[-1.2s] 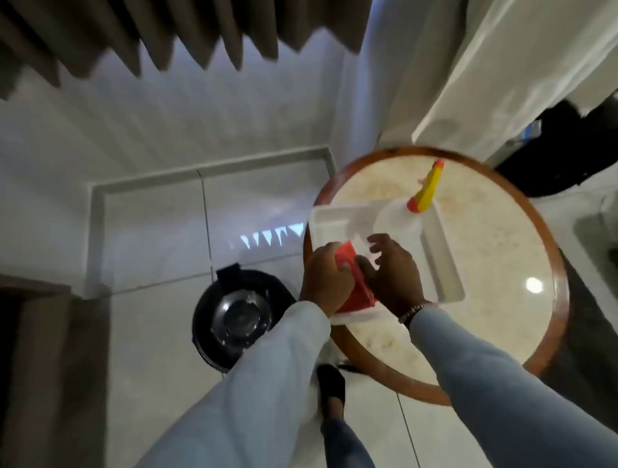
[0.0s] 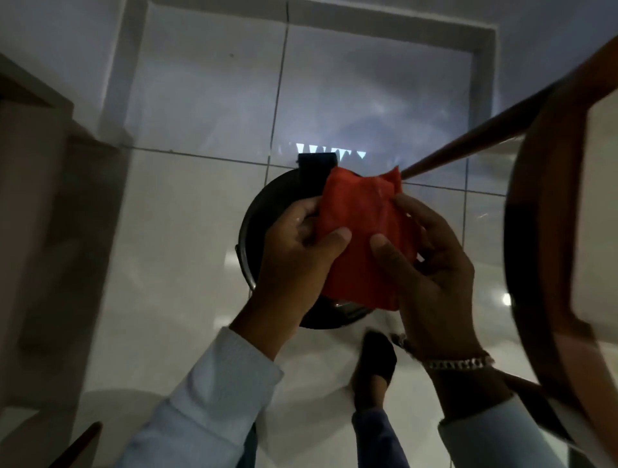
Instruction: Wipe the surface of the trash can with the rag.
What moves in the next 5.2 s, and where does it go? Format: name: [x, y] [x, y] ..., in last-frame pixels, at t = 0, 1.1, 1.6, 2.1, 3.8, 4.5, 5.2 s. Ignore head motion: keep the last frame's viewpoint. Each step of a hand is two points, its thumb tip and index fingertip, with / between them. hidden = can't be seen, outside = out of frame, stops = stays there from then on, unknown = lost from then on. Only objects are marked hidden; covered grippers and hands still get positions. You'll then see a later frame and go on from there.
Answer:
red rag: [364, 236] [347, 220] [346, 214] [344, 261] [291, 272] [291, 222] [310, 192]
left hand: [347, 229]/[338, 197] [322, 187]/[330, 156] [322, 185]/[332, 155] [320, 184]/[330, 154] [301, 189]/[293, 155] [293, 223]/[266, 200] [314, 198]/[301, 172]
right hand: [380, 240]/[398, 199] [327, 233]/[343, 202] [323, 227]/[336, 199] [313, 282]/[329, 250] [333, 254]/[345, 231] [333, 213]/[338, 187] [322, 213]/[341, 184]

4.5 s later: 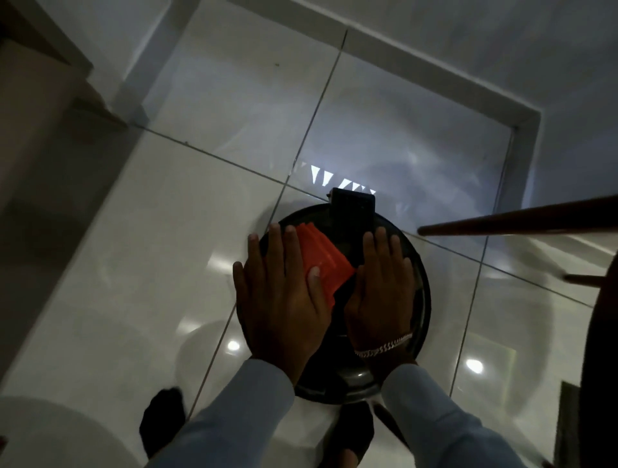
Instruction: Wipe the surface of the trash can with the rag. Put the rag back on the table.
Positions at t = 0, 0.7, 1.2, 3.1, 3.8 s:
red rag: [311, 266] [341, 236] [306, 296] [257, 357] outside
left hand: [313, 267]/[287, 231] [344, 244]/[334, 209] [312, 312]/[279, 274] [341, 258]/[354, 255] outside
right hand: [360, 266]/[370, 236] [346, 261]/[375, 234] [361, 264]/[372, 231] [145, 329]/[177, 326] outside

